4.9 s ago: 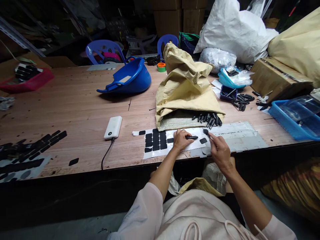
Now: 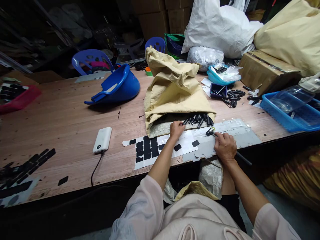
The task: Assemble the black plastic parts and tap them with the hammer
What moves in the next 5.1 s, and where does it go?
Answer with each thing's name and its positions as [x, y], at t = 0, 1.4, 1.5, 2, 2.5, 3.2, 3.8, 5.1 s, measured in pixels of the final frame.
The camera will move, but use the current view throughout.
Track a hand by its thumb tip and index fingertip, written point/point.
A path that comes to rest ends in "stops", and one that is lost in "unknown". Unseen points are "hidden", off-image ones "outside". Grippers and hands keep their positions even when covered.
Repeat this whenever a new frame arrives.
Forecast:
small hammer: [215, 135] [215, 135] [215, 135] [215, 135] [191, 141] [209, 136] [223, 131] [224, 132]
black plastic part: [186, 122] [189, 140] [187, 141] [185, 143] [184, 142] [185, 142] [190, 163] hidden
left hand: [184, 126]/[185, 124] [187, 143]/[191, 139] [185, 144]/[188, 141] [186, 146]/[186, 143] [187, 146]/[186, 143] [186, 145]/[186, 143] [189, 167]/[190, 162] [184, 145]/[184, 143]
right hand: [217, 137]/[215, 133] [216, 137]/[215, 133] [216, 137]/[215, 133] [216, 137]/[214, 133] [192, 145]/[188, 139] [212, 138]/[209, 133] [225, 133]/[224, 129] [224, 133]/[224, 129]

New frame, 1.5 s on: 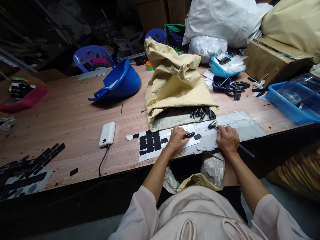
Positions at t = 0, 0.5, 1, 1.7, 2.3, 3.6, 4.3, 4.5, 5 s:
small hammer: [217, 129] [217, 129] [192, 135] [211, 129] [226, 124] [226, 125] [193, 136] [194, 138] [209, 130]
black plastic part: [189, 135] [187, 137] [186, 136] [187, 136] [192, 156] hidden hidden hidden hidden
left hand: [187, 138]/[190, 135] [188, 139]/[188, 137] [188, 139]/[188, 137] [188, 139]/[188, 137] [191, 160]/[192, 155] [186, 139]/[186, 137] stops
right hand: [219, 130]/[217, 127] [218, 130]/[217, 127] [194, 138]/[189, 133] [214, 131]/[211, 126] [228, 126]/[227, 123] [227, 127]/[227, 123] [195, 139]/[190, 132] [195, 139]/[191, 134] [210, 133]/[208, 126]

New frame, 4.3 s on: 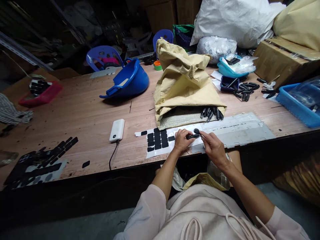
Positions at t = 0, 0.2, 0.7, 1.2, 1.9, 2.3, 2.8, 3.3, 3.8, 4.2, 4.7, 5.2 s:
small hammer: [201, 135] [201, 137] [217, 131] [227, 130] [227, 130] [227, 130] [210, 135] [205, 135] [226, 129] stops
black plastic part: [193, 136] [192, 137] [193, 136] [197, 146] hidden hidden hidden hidden hidden hidden hidden hidden
black plastic part: hidden hidden hidden hidden hidden [199, 132] [194, 136] [195, 136] [195, 137] [199, 153] hidden hidden
left hand: [193, 139]/[193, 136] [193, 139]/[192, 137] [193, 139]/[193, 137] [196, 148]/[196, 145] [211, 118]/[208, 118] [198, 134]/[198, 132] [194, 138]/[195, 135] [194, 138]/[195, 136] [195, 139]/[195, 136] [199, 155]/[199, 152] [209, 133]/[208, 132] [217, 117]/[216, 119]
right hand: [202, 139]/[198, 132] [203, 139]/[198, 133] [218, 133]/[215, 126] [229, 132]/[226, 127] [229, 131]/[226, 126] [229, 131]/[226, 126] [212, 137]/[208, 131] [207, 139]/[202, 132] [228, 129]/[225, 127] [231, 129]/[228, 127] stops

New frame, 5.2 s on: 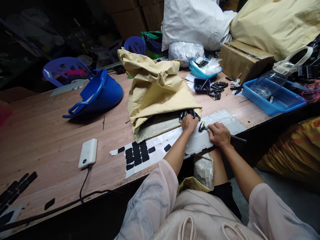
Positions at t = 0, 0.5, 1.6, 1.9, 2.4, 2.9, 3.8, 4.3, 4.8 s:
small hammer: [206, 129] [207, 128] [180, 141] [183, 140] [217, 122] [217, 121] [216, 121] [217, 121] [192, 133]
black plastic part: hidden [177, 138] [174, 140] [175, 139] [179, 138] [185, 160] hidden hidden hidden
left hand: [196, 118]/[195, 120] [175, 142]/[174, 141] [177, 141]/[177, 139] [177, 141]/[177, 139] [177, 142]/[177, 138] [183, 163]/[183, 159] [202, 119]/[198, 120] [173, 144]/[172, 142] [174, 143]/[173, 141]
right hand: [209, 129]/[208, 128] [209, 129]/[208, 127] [182, 143]/[177, 138] [186, 142]/[180, 137] [218, 123]/[216, 119] [218, 123]/[217, 118] [217, 123]/[217, 119] [217, 123]/[217, 119] [193, 135]/[190, 130]

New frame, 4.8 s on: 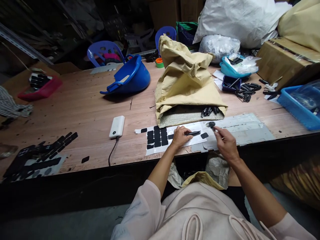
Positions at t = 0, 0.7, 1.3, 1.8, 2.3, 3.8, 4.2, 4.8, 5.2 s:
small hammer: [215, 129] [200, 131] [239, 124] [240, 124] [239, 124] [200, 134] [197, 135] [218, 126] [225, 126]
black plastic part: [193, 133] [193, 133] [193, 133] [195, 160] hidden hidden hidden hidden hidden
left hand: [192, 136]/[191, 134] [192, 136]/[192, 134] [192, 136]/[191, 134] [196, 163]/[196, 157] [203, 114]/[201, 112] [193, 136]/[192, 134] stops
right hand: [216, 132]/[212, 127] [202, 134]/[198, 128] [239, 126]/[238, 122] [240, 126]/[240, 122] [240, 126]/[239, 123] [202, 136]/[198, 131] [199, 136]/[195, 131] [220, 128]/[218, 123] [226, 127]/[225, 124]

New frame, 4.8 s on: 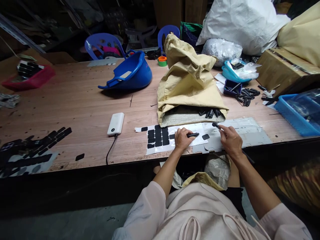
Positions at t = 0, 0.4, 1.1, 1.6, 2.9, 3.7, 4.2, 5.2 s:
small hammer: [219, 128] [225, 128] [225, 128] [224, 129] [225, 129] [225, 129] [203, 136] [216, 131]
yellow woven sack of parts: [189, 82] [189, 82] [189, 82] [194, 76] [187, 84] stops
left hand: [194, 137]/[193, 135] [193, 138]/[193, 136] [193, 149]/[195, 144] [180, 90]/[183, 90] [184, 117]/[180, 118] [193, 137]/[193, 135] stops
right hand: [221, 130]/[218, 126] [226, 129]/[225, 127] [226, 129]/[225, 127] [226, 130]/[225, 128] [226, 130]/[225, 128] [226, 130]/[225, 127] [204, 137]/[200, 132] [218, 133]/[215, 127]

